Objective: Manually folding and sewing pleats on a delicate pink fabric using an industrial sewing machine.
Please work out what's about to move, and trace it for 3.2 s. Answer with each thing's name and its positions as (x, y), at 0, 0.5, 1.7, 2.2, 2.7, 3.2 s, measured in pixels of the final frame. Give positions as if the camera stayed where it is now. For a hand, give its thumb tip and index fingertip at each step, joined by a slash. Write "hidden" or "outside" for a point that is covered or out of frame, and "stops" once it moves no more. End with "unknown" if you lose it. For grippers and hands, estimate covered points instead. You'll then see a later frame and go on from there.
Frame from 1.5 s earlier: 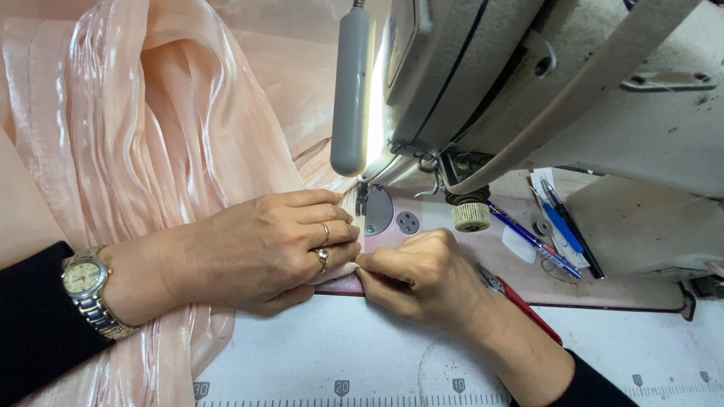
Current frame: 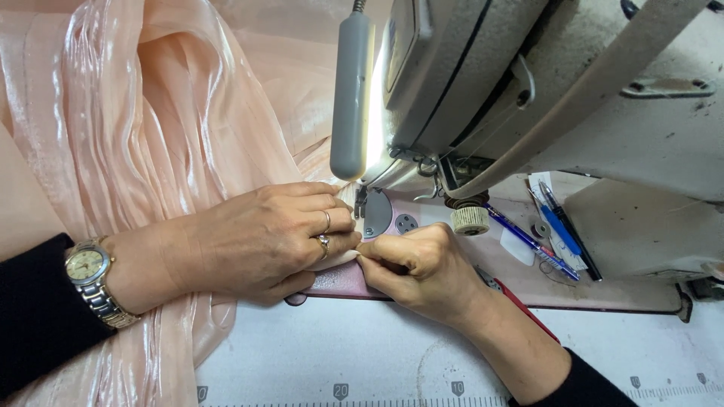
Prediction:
shiny pink fabric: (192, 141) (192, 140) (151, 165) (155, 164) stops
left hand: (329, 257)/(342, 246) (325, 255)/(338, 245) (335, 279)/(310, 277) (302, 232)/(295, 254) (319, 249)/(294, 273) (317, 245)/(295, 270)
right hand: (360, 252)/(393, 276) (364, 248)/(384, 269) (353, 261)/(354, 261) (351, 265)/(356, 272) stops

